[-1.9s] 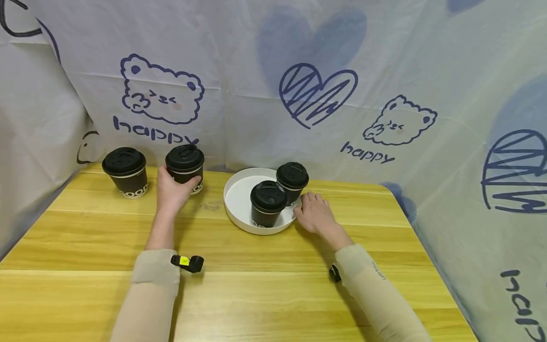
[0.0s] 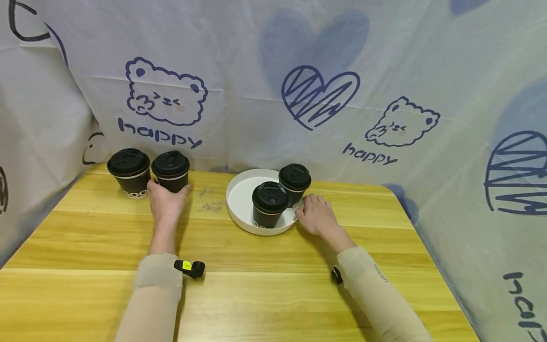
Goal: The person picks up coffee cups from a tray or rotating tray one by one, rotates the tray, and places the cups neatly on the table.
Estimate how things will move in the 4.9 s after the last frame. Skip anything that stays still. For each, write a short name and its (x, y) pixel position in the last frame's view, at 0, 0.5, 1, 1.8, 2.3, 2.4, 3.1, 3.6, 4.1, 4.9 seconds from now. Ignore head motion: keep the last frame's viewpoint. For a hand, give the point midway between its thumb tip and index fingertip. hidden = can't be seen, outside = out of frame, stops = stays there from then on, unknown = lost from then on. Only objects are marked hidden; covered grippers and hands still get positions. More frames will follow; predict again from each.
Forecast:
black lidded coffee cup: (269, 205) (269, 205) (269, 205) (269, 205) (265, 204) (265, 204) (262, 203) (259, 203) (257, 201) (254, 200)
black lidded coffee cup: (294, 184) (294, 184) (294, 184) (294, 184) (294, 186) (294, 187) (293, 189) (293, 191) (292, 193) (291, 195)
left hand: (174, 180) (169, 180) (183, 173) (230, 199) (233, 201) (233, 201) (231, 196) (231, 199) (230, 198) (230, 194)

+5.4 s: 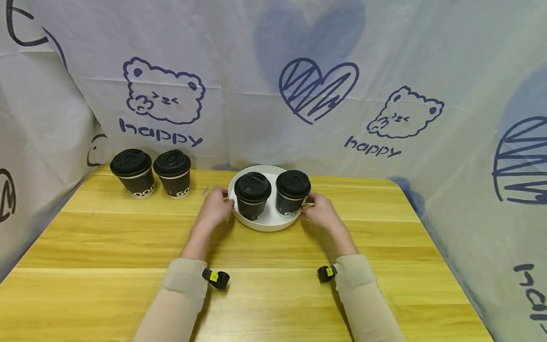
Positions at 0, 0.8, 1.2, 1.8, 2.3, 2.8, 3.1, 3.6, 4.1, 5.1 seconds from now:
black lidded coffee cup: (252, 196) (249, 193) (248, 193) (247, 191) (246, 191) (245, 190) (246, 189) (245, 188) (244, 187) (243, 184)
black lidded coffee cup: (291, 193) (290, 194) (289, 195) (288, 197) (287, 196) (286, 198) (285, 197) (284, 198) (283, 199) (279, 200)

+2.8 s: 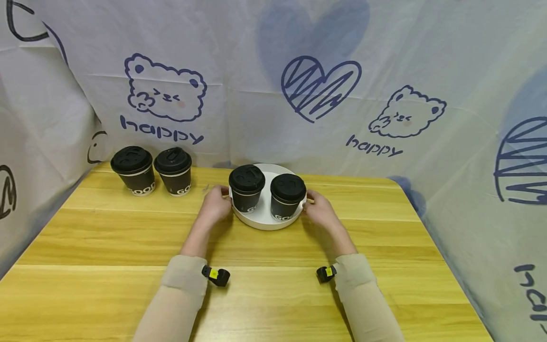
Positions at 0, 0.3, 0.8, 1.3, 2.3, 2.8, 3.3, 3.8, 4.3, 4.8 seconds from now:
black lidded coffee cup: (287, 197) (286, 196) (284, 197) (284, 198) (279, 199) stops
left hand: (229, 192) (230, 194) (232, 195) (230, 194) (231, 194) (231, 194) (230, 192) (230, 191) (231, 188) (239, 179)

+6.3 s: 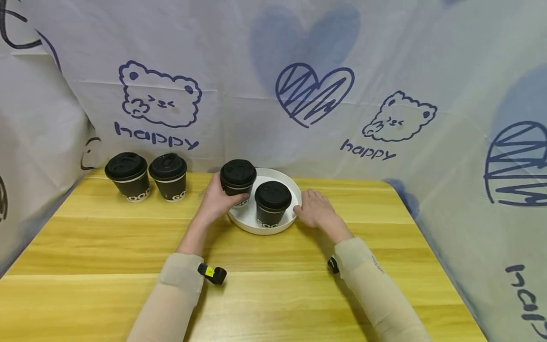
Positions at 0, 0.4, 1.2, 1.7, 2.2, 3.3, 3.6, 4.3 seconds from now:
black lidded coffee cup: (238, 182) (236, 180) (220, 183) (202, 189) (176, 197) (110, 206) (107, 206) (106, 206)
left hand: (237, 183) (235, 182) (221, 184) (202, 189) (177, 196) (115, 206) (111, 206) (106, 203)

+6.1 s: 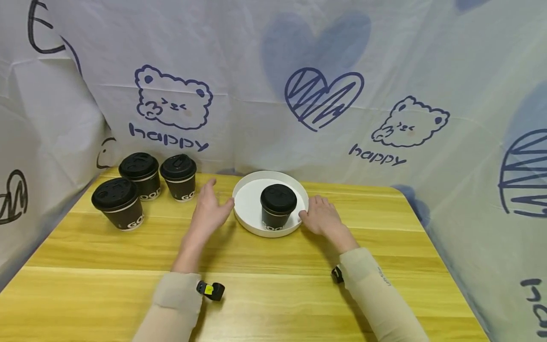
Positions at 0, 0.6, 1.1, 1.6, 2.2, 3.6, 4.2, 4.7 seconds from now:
black lidded coffee cup: (278, 206) (278, 206) (278, 206) (276, 206) (272, 206) (267, 204) (262, 203) (260, 202)
left hand: (223, 188) (236, 203) (238, 205) (236, 204) stops

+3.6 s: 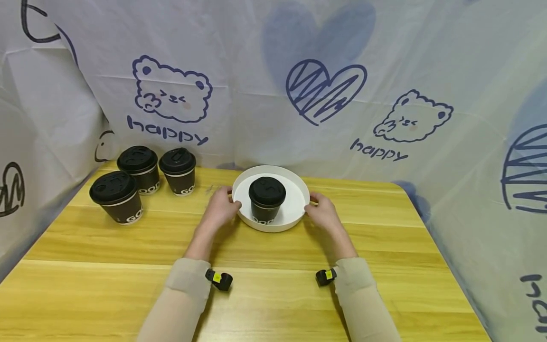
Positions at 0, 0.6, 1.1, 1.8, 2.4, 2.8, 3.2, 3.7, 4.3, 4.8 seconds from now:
black lidded coffee cup: (267, 199) (262, 198) (260, 197) (258, 196) (257, 195) (254, 193) (254, 193) (252, 191) stops

